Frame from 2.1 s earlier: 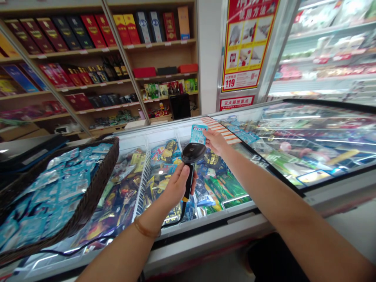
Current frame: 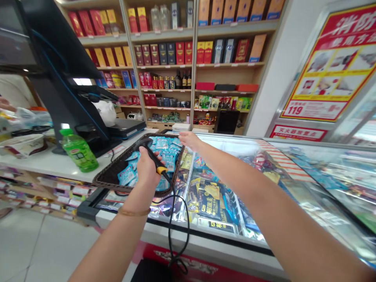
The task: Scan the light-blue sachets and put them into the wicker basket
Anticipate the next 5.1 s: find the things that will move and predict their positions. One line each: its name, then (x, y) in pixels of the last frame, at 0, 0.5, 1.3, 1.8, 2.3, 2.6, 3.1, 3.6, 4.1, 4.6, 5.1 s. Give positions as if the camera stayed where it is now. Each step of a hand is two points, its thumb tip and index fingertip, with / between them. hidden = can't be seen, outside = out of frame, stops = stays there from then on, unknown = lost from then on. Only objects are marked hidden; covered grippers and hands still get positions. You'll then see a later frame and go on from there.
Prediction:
black handheld barcode scanner: (150, 154) (229, 161) (236, 168) (236, 169) (235, 171) (235, 172) (235, 171) (237, 171) (239, 171) (237, 168) (239, 172)
light-blue sachet: hidden hidden hidden hidden hidden (298, 150) (292, 153) (311, 165) (283, 166) (271, 162) (258, 157)
light-blue sachet: hidden hidden (303, 161) (318, 165) (270, 170) stops
light-blue sachet: hidden hidden hidden (331, 177) (295, 179) stops
light-blue sachet: hidden hidden hidden (338, 188) (313, 187) stops
left hand: (141, 146)/(153, 151) (224, 151)/(232, 161) (240, 161)/(236, 171) (242, 163)/(236, 174) (238, 164)/(236, 176) (237, 165)/(237, 179) (237, 165)/(236, 176) (240, 166)/(239, 177) (243, 163)/(241, 176) (242, 160)/(238, 171) (243, 167)/(238, 176)
right hand: (178, 138)/(179, 135) (263, 157)/(258, 154) (300, 161)/(317, 165) (327, 163)/(328, 166) (283, 160)/(289, 165) (293, 152)/(305, 146) (289, 151)/(295, 152) (316, 169)/(316, 168) (298, 171)/(290, 166) unknown

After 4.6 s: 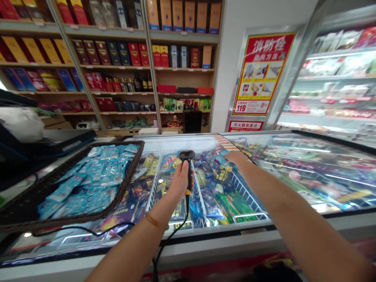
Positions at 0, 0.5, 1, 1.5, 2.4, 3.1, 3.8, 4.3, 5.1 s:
black handheld barcode scanner: (187, 165) (189, 168) (195, 169) (196, 169) (154, 157) (111, 160) (189, 162) (197, 165) (210, 169)
light-blue sachet: (222, 153) (211, 151) (199, 149) (200, 148) (176, 147) hidden hidden hidden hidden
light-blue sachet: (220, 160) (220, 160) (220, 160) (220, 160) (220, 160) (220, 160) (218, 158) (215, 157) (215, 146)
left hand: (189, 157)/(190, 167) (191, 163)/(191, 172) (197, 166)/(195, 175) (198, 167)/(195, 176) (153, 147)/(158, 159) (104, 151)/(117, 160) (188, 152)/(190, 162) (197, 158)/(198, 168) (212, 166)/(212, 178)

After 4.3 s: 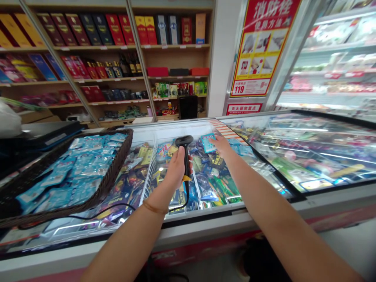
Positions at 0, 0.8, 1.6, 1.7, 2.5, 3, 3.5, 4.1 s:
black handheld barcode scanner: (186, 151) (199, 155) (187, 152) (179, 148) (89, 153) (172, 145) (178, 153) (181, 154)
light-blue sachet: (209, 143) (208, 130) (204, 137) (200, 141) hidden hidden hidden hidden
light-blue sachet: (236, 149) (236, 149) (236, 149) (236, 149) (236, 149) (236, 149) (236, 149) (207, 157)
left hand: (184, 143)/(187, 154) (200, 151)/(202, 163) (188, 144)/(190, 155) (178, 140)/(181, 151) (77, 146)/(96, 152) (168, 136)/(177, 146) (176, 142)/(180, 154) (179, 145)/(183, 156)
right hand: (206, 137)/(210, 139) (208, 127)/(210, 128) (205, 135)/(206, 135) (201, 137)/(203, 138) (130, 133)/(130, 132) (211, 145)/(210, 141) (209, 147)/(210, 142) (205, 156)/(205, 146)

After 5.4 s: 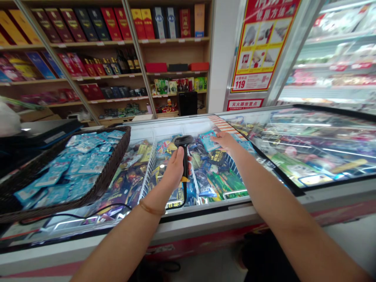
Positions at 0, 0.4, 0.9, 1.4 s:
black handheld barcode scanner: (184, 151) (193, 151) (198, 152) (179, 147)
light-blue sachet: (209, 140) (205, 129) (207, 126) (199, 134)
left hand: (182, 145)/(187, 154) (195, 148)/(196, 159) (200, 152)/(199, 161) (181, 139)/(182, 151)
right hand: (206, 138)/(211, 139) (203, 128)/(206, 131) (204, 121)/(204, 127) (199, 130)/(200, 134)

